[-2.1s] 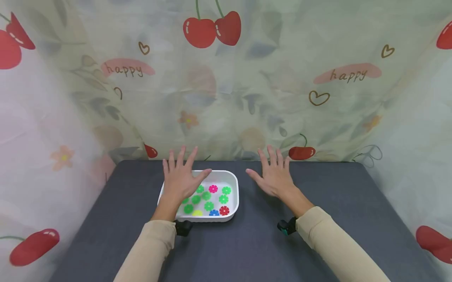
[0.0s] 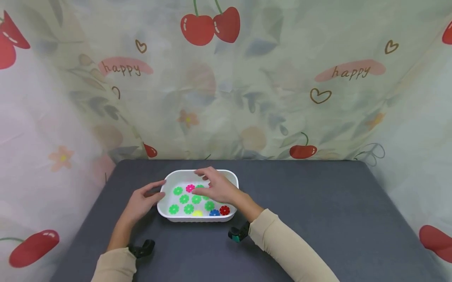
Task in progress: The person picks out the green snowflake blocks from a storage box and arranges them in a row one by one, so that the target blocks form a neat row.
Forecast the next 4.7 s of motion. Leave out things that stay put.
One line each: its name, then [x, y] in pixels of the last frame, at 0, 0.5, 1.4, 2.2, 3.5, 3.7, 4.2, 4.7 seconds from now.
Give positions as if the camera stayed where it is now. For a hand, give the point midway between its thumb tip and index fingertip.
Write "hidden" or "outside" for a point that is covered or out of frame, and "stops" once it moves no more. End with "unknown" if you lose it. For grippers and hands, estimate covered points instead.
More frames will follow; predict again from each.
green snowflake block: [178, 190] [178, 190] [178, 190] [178, 196] [178, 191] [181, 187] [186, 178] [204, 171]
right hand: [195, 181] [186, 187] [176, 186] [179, 193] [179, 189] [180, 185] [187, 175] [206, 167]

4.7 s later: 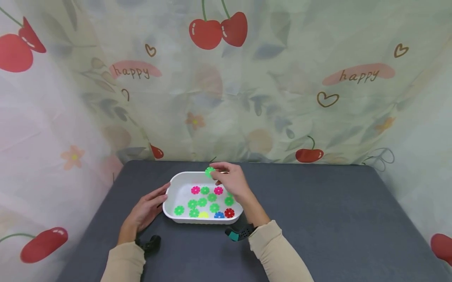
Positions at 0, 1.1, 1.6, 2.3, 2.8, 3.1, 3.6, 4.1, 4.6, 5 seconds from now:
green snowflake block: [210, 172] [249, 180] [255, 190] [255, 196] stops
right hand: [211, 168] [249, 176] [254, 186] [254, 190] [252, 178] [250, 172] [244, 168] [231, 167] [209, 173] [196, 178]

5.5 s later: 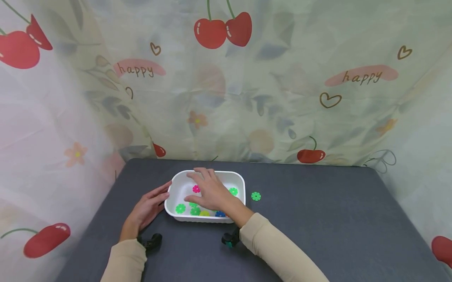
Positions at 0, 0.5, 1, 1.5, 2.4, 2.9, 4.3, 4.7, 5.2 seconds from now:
green snowflake block: [181, 208] [181, 208] [181, 208] [180, 209] [185, 204] [187, 192] [234, 174] [251, 177] [266, 192]
right hand: [188, 185] [181, 189] [182, 198] [182, 207] [186, 202] [187, 189] [233, 169] [251, 174] [265, 186]

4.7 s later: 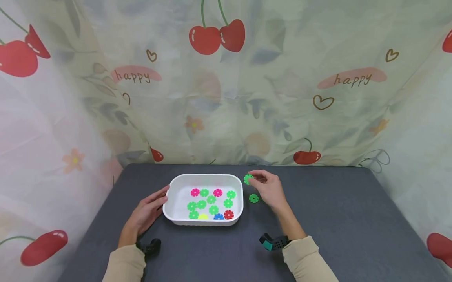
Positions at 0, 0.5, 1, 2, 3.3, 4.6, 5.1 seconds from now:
green snowflake block: [248, 179] [263, 193] [264, 197] stops
right hand: [248, 176] [262, 188] [263, 193] [264, 175] [226, 170] [185, 189] [181, 198]

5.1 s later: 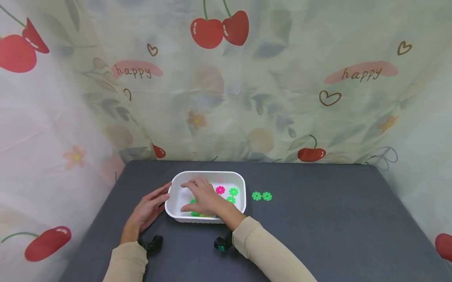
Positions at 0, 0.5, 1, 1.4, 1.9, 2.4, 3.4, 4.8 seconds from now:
green snowflake block: [194, 202] [194, 202] [194, 202] [193, 199] [196, 188] [208, 179] [248, 176] [277, 196]
right hand: [183, 195] [190, 199] [192, 201] [193, 197] [195, 184] [208, 175] [247, 172] [276, 191]

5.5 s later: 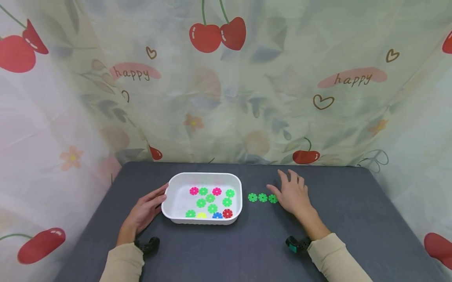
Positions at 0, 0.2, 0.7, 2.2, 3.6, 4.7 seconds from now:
green snowflake block: [191, 214] [191, 214] [191, 214] [191, 214] [191, 214] [189, 198]
right hand: [272, 177] [269, 174] [252, 172] [198, 180] [190, 209] [189, 195]

